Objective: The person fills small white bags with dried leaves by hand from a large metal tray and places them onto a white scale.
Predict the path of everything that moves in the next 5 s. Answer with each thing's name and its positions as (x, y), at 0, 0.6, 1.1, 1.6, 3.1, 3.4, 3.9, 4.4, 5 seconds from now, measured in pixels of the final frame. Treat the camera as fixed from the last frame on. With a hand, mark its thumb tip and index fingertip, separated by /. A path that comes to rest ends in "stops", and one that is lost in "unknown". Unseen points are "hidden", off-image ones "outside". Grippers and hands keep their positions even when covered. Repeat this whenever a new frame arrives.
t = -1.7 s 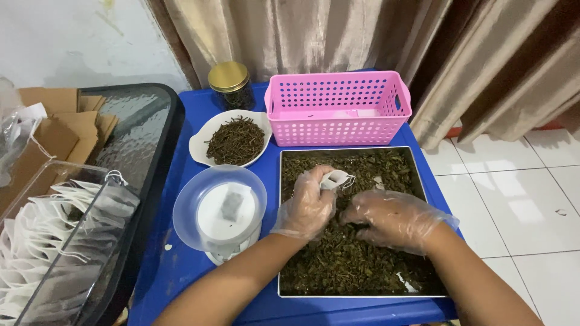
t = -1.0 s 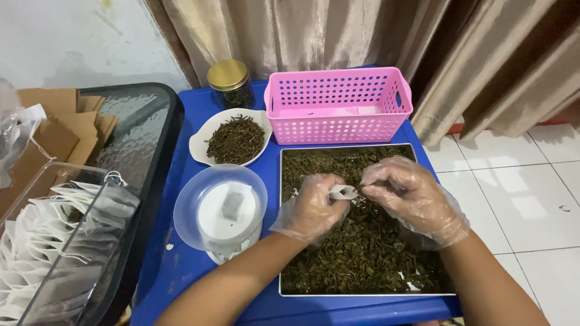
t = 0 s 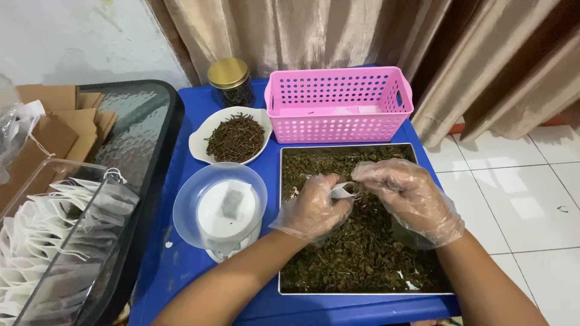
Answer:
small white tea bag: (342, 191) (344, 189) (345, 189) (346, 186) (355, 187) (359, 176) (356, 186) (288, 196) (204, 211)
left hand: (343, 206)/(342, 194) (346, 200)/(344, 191) (352, 202)/(353, 189) (357, 197)/(358, 181) (359, 210)/(362, 203) (357, 217)/(353, 222) (331, 213)/(354, 221) (337, 193)/(335, 202) (333, 187)/(333, 201)
right hand: (367, 185)/(356, 178) (375, 181)/(364, 177) (359, 195)/(348, 190) (351, 191)/(351, 188) (365, 180)/(364, 180) (362, 179)/(362, 177) (365, 195)/(354, 193) (306, 206)/(294, 203) (300, 193)/(279, 177)

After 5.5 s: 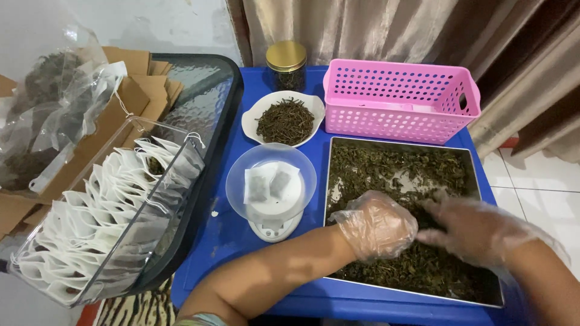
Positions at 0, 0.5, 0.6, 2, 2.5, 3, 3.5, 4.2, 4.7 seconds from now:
small white tea bag: hidden hidden hidden (384, 91) (433, 76) (427, 174) (413, 167) (408, 171) (408, 175)
left hand: (364, 188)/(367, 204) (358, 194)/(384, 198) (344, 190)/(362, 181) (377, 233)/(372, 236) (357, 207)/(392, 202) (436, 194)/(412, 185) (401, 171)/(400, 166) (398, 168)/(392, 167) (399, 171)/(396, 173)
right hand: (415, 241)/(419, 199) (384, 265)/(391, 225) (385, 251)/(389, 221) (397, 105)/(373, 91) (420, 78)/(427, 99) (418, 185)/(415, 180) (422, 165)/(425, 169) (423, 162)/(421, 154) (424, 167)/(426, 169)

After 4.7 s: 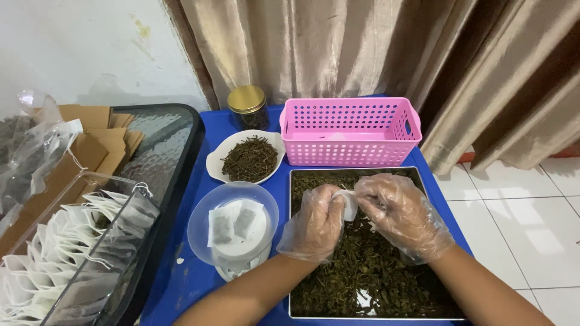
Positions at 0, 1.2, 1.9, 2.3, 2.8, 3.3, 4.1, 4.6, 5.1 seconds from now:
small white tea bag: (346, 204) (356, 187) (355, 200) (354, 203) (352, 204) (353, 209) (355, 212) (354, 221) (348, 212)
left hand: (339, 200)/(338, 203) (352, 198)/(351, 202) (355, 206)/(353, 209) (351, 201)/(351, 209) (345, 197)/(344, 211) (347, 201)/(342, 211) (360, 218)/(357, 210) (363, 224)/(357, 226) (361, 221)/(343, 218)
right hand: (356, 195)/(359, 197) (355, 203)/(358, 200) (353, 200)/(360, 207) (358, 198)/(364, 203) (358, 203)/(350, 203) (361, 216)/(357, 217) (357, 216)/(355, 207) (358, 234)/(352, 218) (368, 214)/(355, 206)

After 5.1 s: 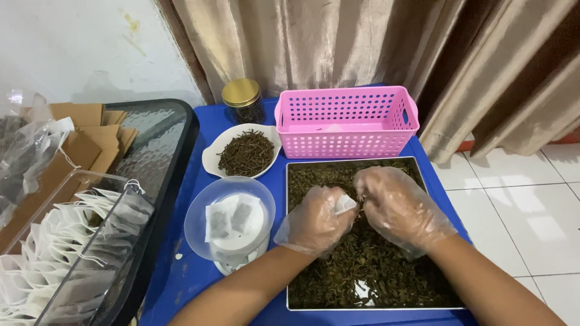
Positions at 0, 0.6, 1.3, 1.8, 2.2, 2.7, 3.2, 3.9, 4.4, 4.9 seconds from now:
small white tea bag: (343, 205) (340, 202) (342, 206) (341, 210) (339, 209) (340, 211) (343, 214) (351, 192) stops
left hand: (357, 213)/(339, 210) (349, 205)/(338, 202) (347, 208)/(333, 206) (353, 211)/(336, 199) (354, 213)/(333, 190) (350, 212)/(338, 193) (363, 205)/(348, 209) (355, 199)/(350, 193) (340, 190)/(341, 189) (340, 188)/(342, 189)
right hand: (364, 206)/(351, 198) (365, 214)/(350, 204) (374, 200)/(356, 180) (366, 198)/(356, 192) (364, 197)/(361, 187) (355, 200)/(346, 197) (346, 212)/(348, 195) (358, 190)/(366, 173) (368, 179)/(365, 166) (366, 179)/(361, 183)

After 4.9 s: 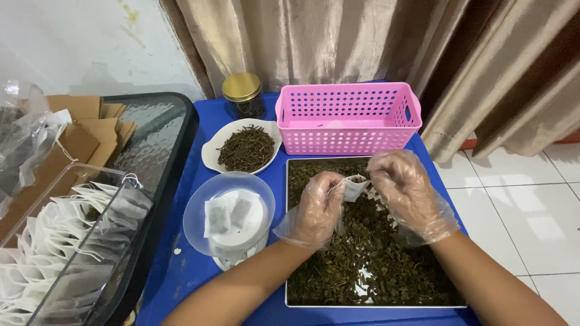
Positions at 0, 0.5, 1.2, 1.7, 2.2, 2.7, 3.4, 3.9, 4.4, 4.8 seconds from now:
small white tea bag: (353, 188) (348, 188) (341, 192) (352, 179) (349, 184) (334, 181) (338, 188) stops
left hand: (342, 185)/(344, 185) (342, 185)/(342, 187) (353, 198)/(356, 185) (347, 195)/(353, 190) (356, 202)/(357, 187) (332, 187)/(336, 177) (345, 198)/(341, 185) (346, 198)/(343, 190) (347, 198)/(342, 188) (344, 201)/(343, 193)
right hand: (368, 176)/(363, 180) (347, 198)/(345, 187) (348, 191)/(349, 193) (348, 184)/(355, 182) (357, 180)/(357, 186) (347, 207)/(341, 200) (362, 181)/(366, 166) (360, 186)/(359, 179) (365, 180)/(359, 178) (353, 187)/(355, 175)

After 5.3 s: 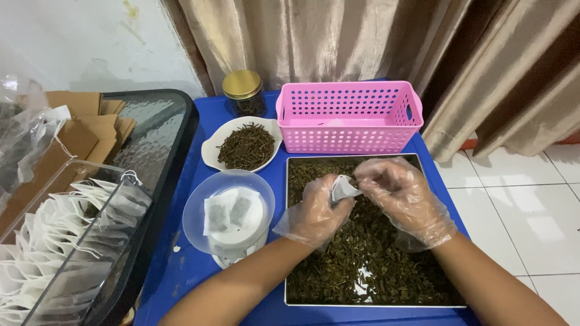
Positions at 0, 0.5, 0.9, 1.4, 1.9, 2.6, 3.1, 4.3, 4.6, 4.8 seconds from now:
small white tea bag: (343, 188) (343, 188) (346, 185) (357, 183) (369, 167) (227, 219) stops
small white tea bag: hidden hidden hidden hidden hidden hidden hidden (333, 113) (357, 157) (351, 170)
left hand: (351, 199)/(345, 187) (344, 201)/(344, 189) (350, 199)/(351, 187) (359, 203)/(361, 198) (318, 198)/(322, 187) (346, 235)/(346, 218) (341, 246)/(344, 245) (330, 233)/(351, 210) (346, 199)/(330, 167) (350, 199)/(344, 183)
right hand: (358, 185)/(355, 175) (352, 191)/(347, 185) (360, 183)/(361, 173) (357, 177)/(359, 183) (362, 184)/(365, 178) (266, 158)/(257, 159) (330, 125)/(327, 120) (352, 111)/(349, 112) (364, 174)/(363, 174) (362, 185)/(366, 192)

